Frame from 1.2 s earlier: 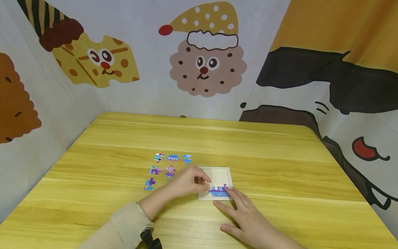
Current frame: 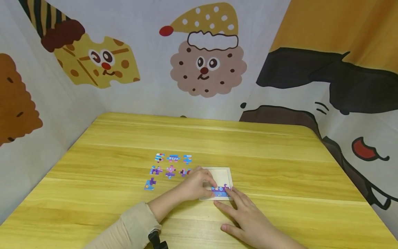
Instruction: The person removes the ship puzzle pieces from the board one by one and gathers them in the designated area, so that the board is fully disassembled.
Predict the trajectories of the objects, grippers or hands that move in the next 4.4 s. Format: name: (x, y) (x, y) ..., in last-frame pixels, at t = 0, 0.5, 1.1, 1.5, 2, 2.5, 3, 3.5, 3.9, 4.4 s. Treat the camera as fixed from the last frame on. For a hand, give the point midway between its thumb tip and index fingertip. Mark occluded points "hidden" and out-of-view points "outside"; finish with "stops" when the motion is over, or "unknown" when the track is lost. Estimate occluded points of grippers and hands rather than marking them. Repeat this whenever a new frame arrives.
blue and purple ship hull puzzle piece with portholes: (218, 192) (218, 191) (218, 190) (217, 189) (214, 187) (201, 187) (188, 188) (175, 188) (170, 186) (170, 186)
left hand: (217, 194) (217, 194) (217, 193) (217, 189) (213, 186) (201, 186) (187, 187) (174, 187) (169, 185) (169, 186)

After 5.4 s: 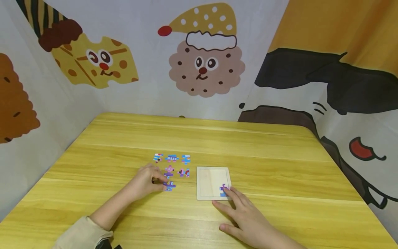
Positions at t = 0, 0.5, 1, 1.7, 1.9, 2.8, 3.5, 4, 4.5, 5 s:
left hand: (168, 188) (168, 188) (168, 188) (177, 186) (181, 186) (206, 188) (222, 189) (227, 191) stops
right hand: (218, 215) (218, 215) (218, 215) (222, 210) (228, 203) (233, 186) stops

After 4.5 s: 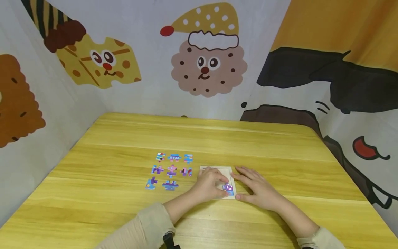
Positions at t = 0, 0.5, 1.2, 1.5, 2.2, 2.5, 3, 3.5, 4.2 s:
blue and purple corner puzzle piece with lifebuoy: (228, 189) (229, 188) (225, 185) (225, 184) (210, 185) (201, 184) (190, 184) stops
left hand: (230, 191) (229, 188) (227, 183) (227, 182) (211, 183) (202, 183) (191, 182) (188, 182) (189, 185)

